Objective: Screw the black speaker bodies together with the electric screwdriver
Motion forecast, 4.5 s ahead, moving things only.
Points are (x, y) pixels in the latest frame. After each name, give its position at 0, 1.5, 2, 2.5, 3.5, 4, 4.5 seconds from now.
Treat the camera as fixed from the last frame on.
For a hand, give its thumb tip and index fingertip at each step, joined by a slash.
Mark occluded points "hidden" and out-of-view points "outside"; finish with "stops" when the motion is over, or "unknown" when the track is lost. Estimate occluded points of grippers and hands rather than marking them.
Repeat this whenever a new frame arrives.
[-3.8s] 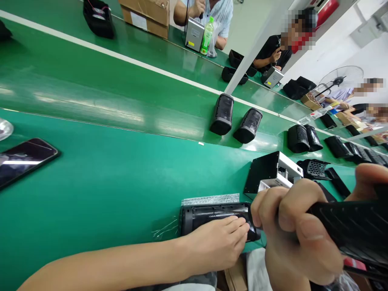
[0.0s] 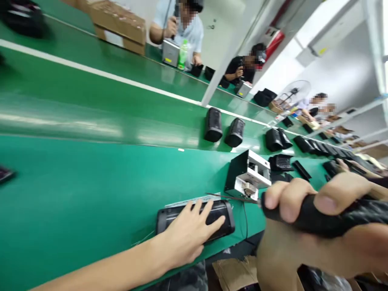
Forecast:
black electric screwdriver: (333, 217) hidden hidden (358, 186) (347, 263) (312, 257) outside

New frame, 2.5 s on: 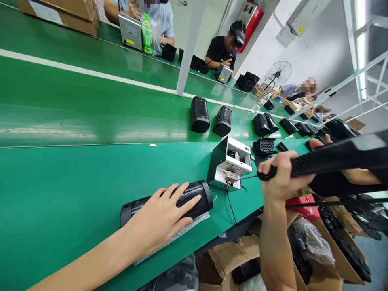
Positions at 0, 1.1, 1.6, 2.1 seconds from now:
black electric screwdriver: (327, 158) (310, 255) (280, 244) (371, 267)
left hand: (187, 216)/(198, 198) (185, 212)/(200, 198) (179, 212)/(199, 200) (186, 208)/(199, 196)
right hand: (284, 152)/(298, 151) (248, 236)/(265, 228) (186, 229)/(229, 216) (337, 233)/(297, 230)

